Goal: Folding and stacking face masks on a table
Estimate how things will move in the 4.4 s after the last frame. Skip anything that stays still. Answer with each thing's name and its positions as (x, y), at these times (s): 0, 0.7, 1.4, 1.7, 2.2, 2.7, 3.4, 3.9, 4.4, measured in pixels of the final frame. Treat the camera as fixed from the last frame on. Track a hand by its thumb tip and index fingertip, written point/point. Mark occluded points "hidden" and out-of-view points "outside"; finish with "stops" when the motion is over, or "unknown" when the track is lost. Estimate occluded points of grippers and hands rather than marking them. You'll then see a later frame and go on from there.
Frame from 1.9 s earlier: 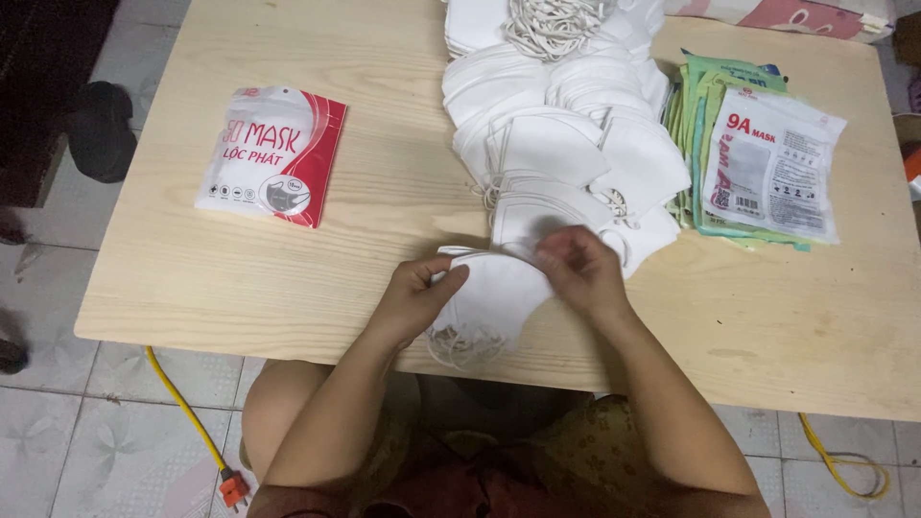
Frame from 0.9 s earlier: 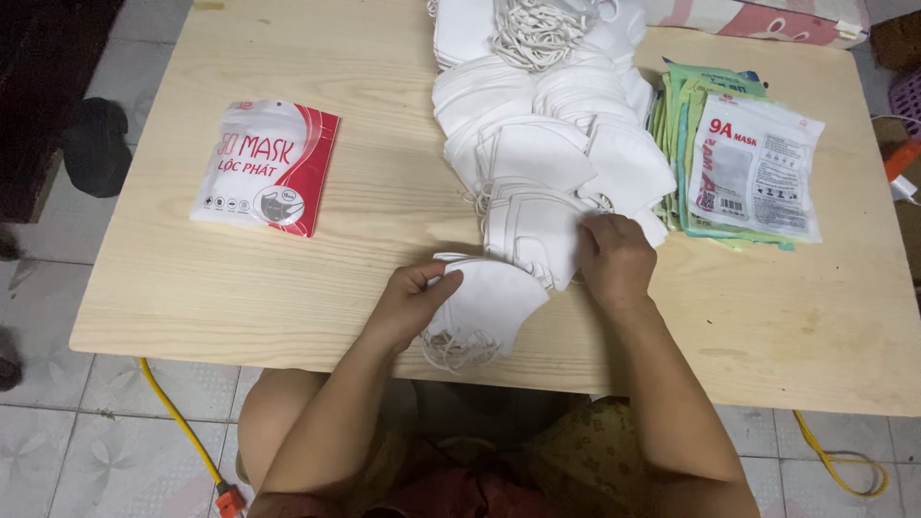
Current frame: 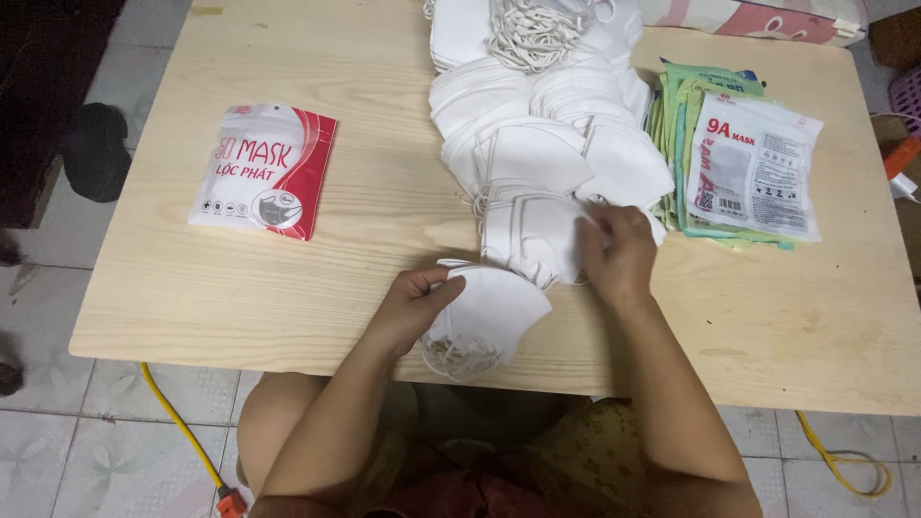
white face mask: (550, 237) (512, 296) hidden hidden hidden hidden hidden hidden hidden
white face mask: hidden (549, 223) (546, 232) (574, 225) (502, 295) hidden hidden hidden hidden
white face mask: hidden hidden hidden hidden (533, 224) (527, 236) (580, 212) (503, 287) hidden
left hand: (461, 283)/(467, 283) (465, 272)/(474, 277) (469, 281)/(472, 278) (462, 278)/(479, 267) (466, 277)/(471, 279) (476, 284)/(481, 287) (472, 274)/(477, 274) (462, 262)/(475, 269) (470, 269)/(478, 271)
right hand: (583, 220)/(598, 215) (529, 272)/(532, 267) (582, 228)/(594, 218) (622, 220)/(630, 216) (534, 259)/(540, 249) (552, 241)/(563, 224) (634, 213)/(640, 208) (539, 269)/(540, 263) (583, 232)/(615, 193)

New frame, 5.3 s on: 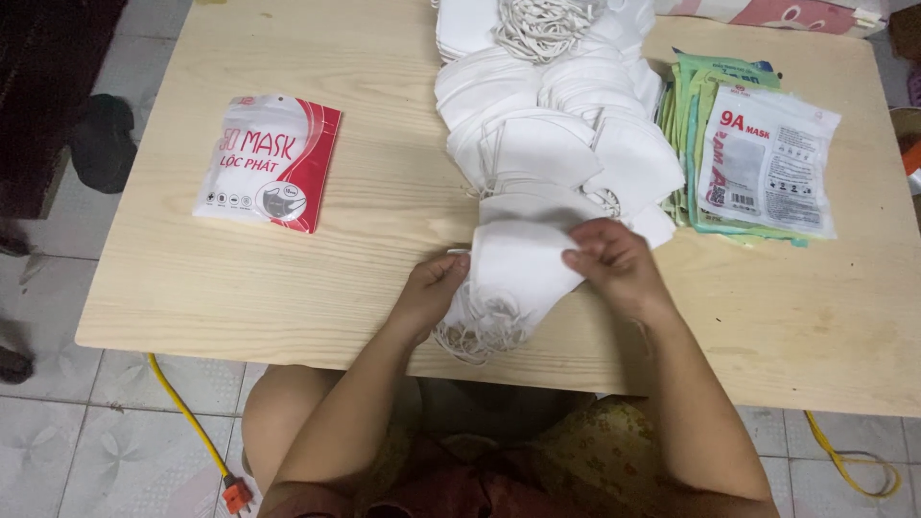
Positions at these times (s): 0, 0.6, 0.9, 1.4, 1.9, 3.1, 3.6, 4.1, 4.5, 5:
stack of white face masks: (482, 309) (502, 296) (503, 290) (502, 286) (502, 288) (497, 285) (500, 292) stops
white face mask: (524, 269) (509, 286) hidden hidden hidden hidden hidden hidden hidden hidden
white face mask: hidden hidden hidden hidden hidden (540, 206) (540, 221) (520, 277) hidden hidden
left hand: (468, 258)/(482, 267) (466, 253)/(483, 267) (471, 257)/(480, 257) (460, 257)/(482, 255) (466, 264)/(478, 253) (456, 259)/(465, 247) (466, 269)/(485, 253) (466, 253)/(480, 256) stops
right hand: (565, 252)/(571, 231) (546, 270)/(546, 257) (564, 255)/(566, 245) (536, 267)/(537, 258) (557, 230)/(573, 202) (551, 245)/(558, 233) (573, 224)/(581, 213) (552, 263)/(557, 256) (554, 228)/(574, 212) (564, 233)/(577, 222)

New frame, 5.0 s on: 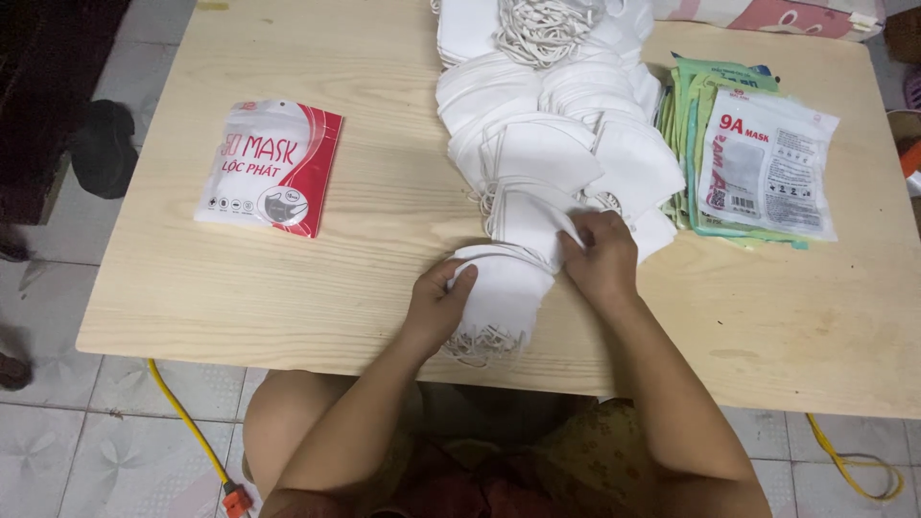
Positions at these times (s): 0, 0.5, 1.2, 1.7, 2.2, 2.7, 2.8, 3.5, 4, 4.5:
white face mask: (538, 220) (534, 267) hidden hidden hidden hidden hidden hidden hidden hidden
white face mask: hidden hidden (537, 211) (536, 219) (562, 243) (507, 282) hidden hidden hidden hidden
left hand: (471, 263)/(481, 263) (463, 259)/(479, 252) (470, 263)/(478, 256) (466, 265)/(474, 266) (465, 267)/(478, 266) (454, 255)/(472, 255) (454, 254)/(474, 255) (452, 254)/(469, 255) (465, 264)/(472, 253) (470, 277)/(481, 270)
right hand: (563, 236)/(576, 224) (547, 261)/(559, 250) (543, 250)/(548, 245) (570, 222)/(579, 214) (610, 234)/(623, 216) (548, 264)/(551, 252) (546, 264)/(551, 253) (553, 259)/(558, 252) (554, 231)/(575, 206) (581, 216)/(588, 213)

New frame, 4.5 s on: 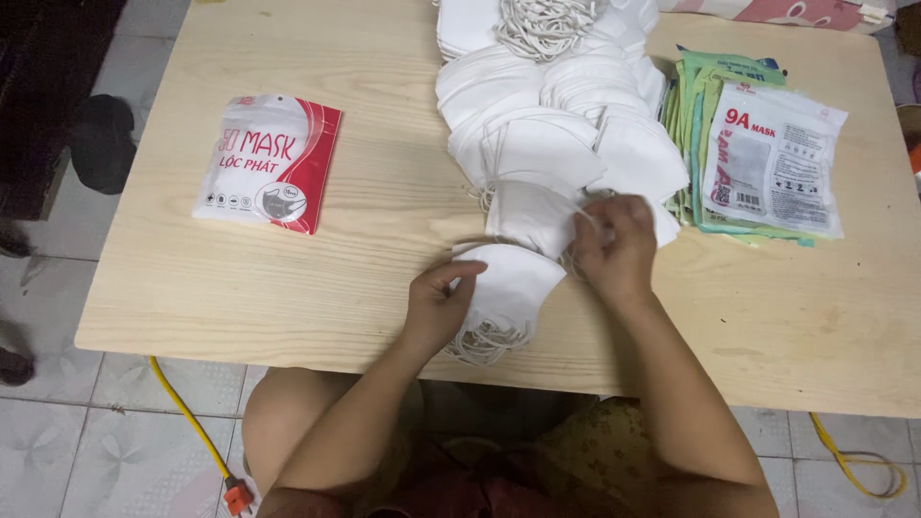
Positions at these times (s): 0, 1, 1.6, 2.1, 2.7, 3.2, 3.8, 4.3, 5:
stack of white face masks: (507, 294) (512, 295) (510, 298) (499, 284) (499, 276) (497, 277) (504, 290) (500, 282) (497, 283)
white face mask: (535, 216) (515, 288) hidden hidden hidden hidden hidden hidden hidden
white face mask: hidden (528, 212) (523, 276) (503, 274) hidden hidden hidden hidden hidden
white face mask: hidden hidden hidden hidden hidden hidden (549, 207) (562, 211) (502, 280)
left hand: (471, 275)/(483, 268) (476, 268)/(479, 263) (473, 268)/(480, 251) (449, 252)/(458, 255) (429, 247)/(432, 225) (449, 252)/(464, 252) (468, 261)/(484, 263) (462, 254)/(480, 253) (453, 249)/(478, 256)
right hand: (584, 215)/(591, 211) (565, 224)/(581, 200) (564, 255)/(564, 245) (538, 251)/(544, 239) (528, 313)/(529, 240) (565, 215)/(590, 171) (574, 215)/(585, 185) (612, 210)/(620, 203) (516, 260)/(520, 252)

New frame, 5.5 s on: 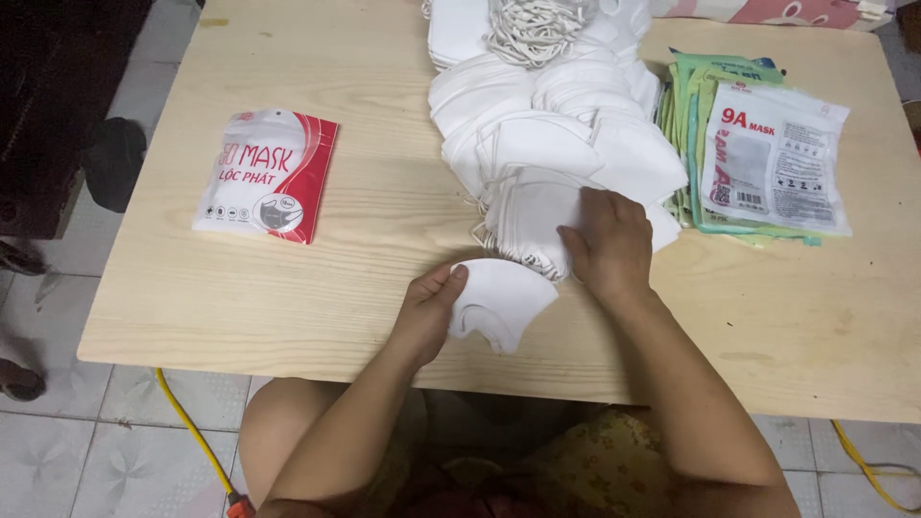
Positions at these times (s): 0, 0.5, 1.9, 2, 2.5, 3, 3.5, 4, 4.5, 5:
white face mask: (544, 219) (559, 237) (492, 289) hidden hidden hidden hidden hidden hidden hidden
white face mask: hidden hidden (559, 218) (561, 225) (495, 283) hidden hidden hidden hidden hidden
white face mask: hidden hidden hidden hidden hidden hidden (545, 210) (538, 215) (581, 221) (495, 292)
left hand: (463, 269)/(479, 261) (451, 262)/(468, 255) (453, 263)/(469, 257) (450, 261)/(465, 251) (444, 252)/(465, 254) (446, 256)/(468, 256) (441, 251)/(462, 249) (464, 270)/(476, 264) (451, 260)/(462, 249) (451, 258)/(470, 255)
right hand: (567, 228)/(588, 191) (586, 232)/(601, 217) (590, 219)/(599, 203) (591, 220)/(591, 208) (516, 262)/(511, 259) (509, 260)/(504, 263) (508, 260)/(502, 268) (558, 234)/(575, 197) (632, 210)/(639, 205) (516, 266)/(516, 262)

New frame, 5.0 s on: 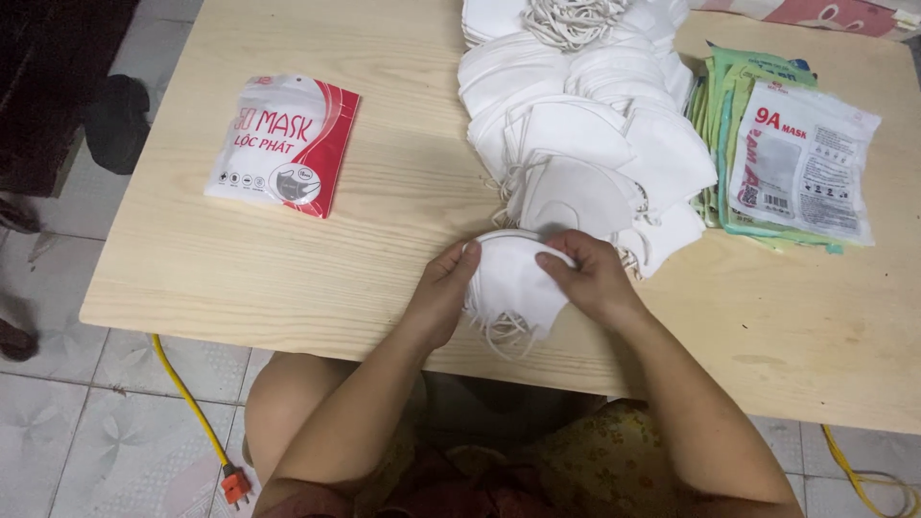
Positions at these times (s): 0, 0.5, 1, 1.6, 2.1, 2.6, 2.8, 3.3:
small bunch of white face masks: (576, 199) (562, 200) (563, 207) (584, 241) (524, 273) (522, 270) (525, 265) (547, 265)
left hand: (474, 243)/(493, 241) (492, 262)/(501, 251) (493, 261)/(500, 249) (487, 258)/(493, 252) (475, 244)/(487, 243) stops
right hand: (540, 256)/(541, 251) (583, 222)/(608, 186) (585, 221)/(608, 198) (622, 223)/(638, 202) (554, 252)/(554, 244) (563, 245)/(564, 239) (560, 245)/(561, 239) (568, 238)/(575, 219)

